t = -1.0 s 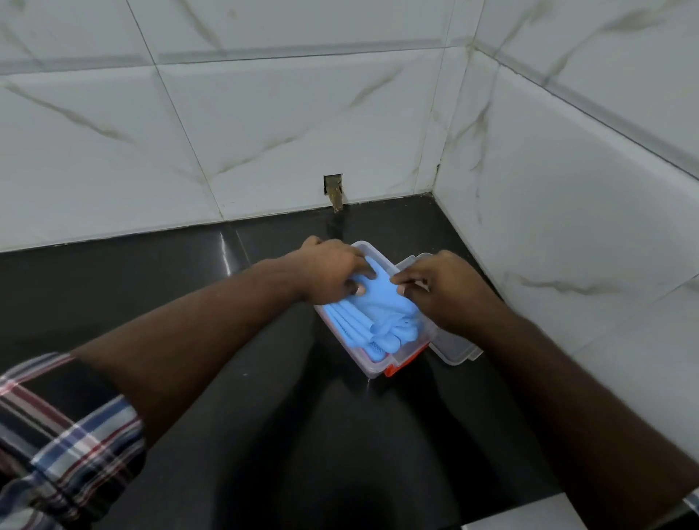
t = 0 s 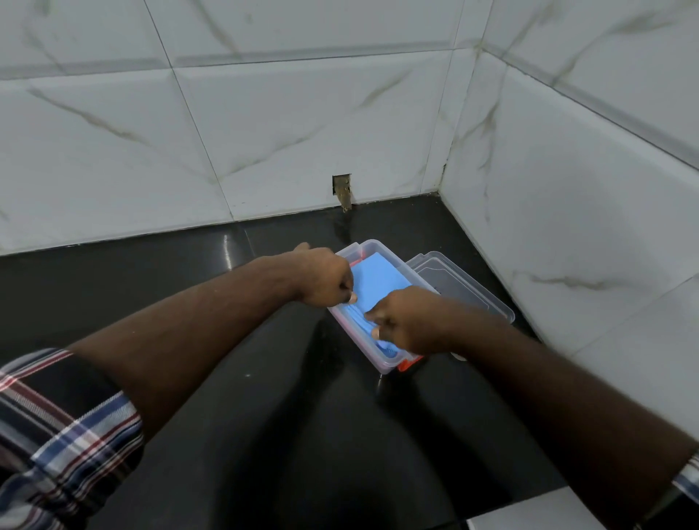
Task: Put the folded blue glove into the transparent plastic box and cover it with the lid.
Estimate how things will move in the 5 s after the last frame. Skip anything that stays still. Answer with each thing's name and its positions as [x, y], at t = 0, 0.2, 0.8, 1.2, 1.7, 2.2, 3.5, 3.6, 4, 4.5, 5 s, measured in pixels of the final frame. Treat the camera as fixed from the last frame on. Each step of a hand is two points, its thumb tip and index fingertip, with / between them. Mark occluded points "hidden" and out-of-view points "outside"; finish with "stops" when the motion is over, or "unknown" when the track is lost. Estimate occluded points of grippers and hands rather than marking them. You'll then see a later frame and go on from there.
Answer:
folded blue glove: [371, 301] [379, 305] [388, 308] [378, 285] [370, 320] [368, 291] [319, 314] [302, 320] [252, 351] [245, 370] [247, 368]
transparent plastic box: [374, 313] [374, 313] [374, 313] [374, 313] [374, 313] [370, 318] [322, 326] [302, 333] [237, 370] [221, 392] [204, 404]
transparent plastic lid: [459, 295] [459, 295] [459, 295] [459, 295] [459, 295] [459, 295] [397, 310] [378, 311] [294, 324] [274, 329] outside
left hand: [355, 292]/[348, 293] [373, 299]/[357, 295] [378, 301]/[375, 302] [383, 328]/[379, 327] [332, 290]/[344, 297] [321, 305]/[342, 304] [264, 293]/[258, 288] [247, 296]/[229, 303] [184, 324]/[161, 338] [172, 355]/[167, 354] [140, 288]/[161, 284]
right hand: [374, 325]/[369, 319] [397, 321]/[386, 312] [417, 311]/[407, 303] [404, 330]/[398, 307] [362, 311]/[358, 299] [350, 331]/[349, 323] [381, 325]/[401, 298] [367, 320]/[384, 297] [328, 312]/[338, 289] [353, 288]/[355, 275] [225, 335]/[208, 320]

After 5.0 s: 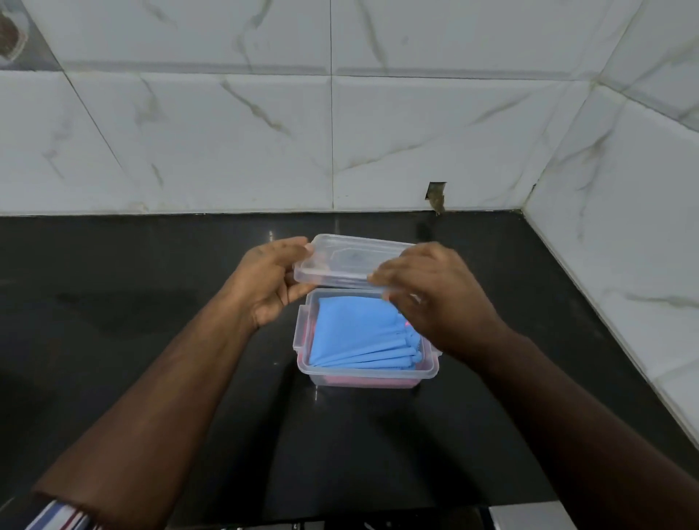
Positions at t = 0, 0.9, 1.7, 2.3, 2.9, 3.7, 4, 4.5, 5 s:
folded blue glove: [362, 333] [362, 333] [362, 333] [362, 333] [362, 333] [362, 333] [362, 333] [362, 333] [362, 353]
transparent plastic box: [366, 342] [367, 349] [369, 345] [368, 346] [366, 351] [366, 352] [365, 353] [363, 356] [367, 368]
transparent plastic lid: [358, 262] [367, 323] [369, 325] [368, 327] [366, 332] [365, 334] [364, 335] [362, 338] [366, 350]
left hand: [311, 246]/[318, 247] [293, 323]/[314, 298] [298, 319]/[322, 309] [295, 320]/[314, 303] [312, 366]/[308, 303] [307, 337]/[312, 286] [305, 337]/[311, 286] [307, 341]/[310, 290] [346, 368]/[349, 327]
right hand: [389, 289]/[375, 276] [439, 322]/[433, 310] [435, 328]/[427, 313] [423, 356]/[431, 311] [421, 363]/[433, 314] [411, 286]/[418, 303] [403, 288]/[395, 275] [353, 321]/[350, 293] [382, 353]/[372, 327]

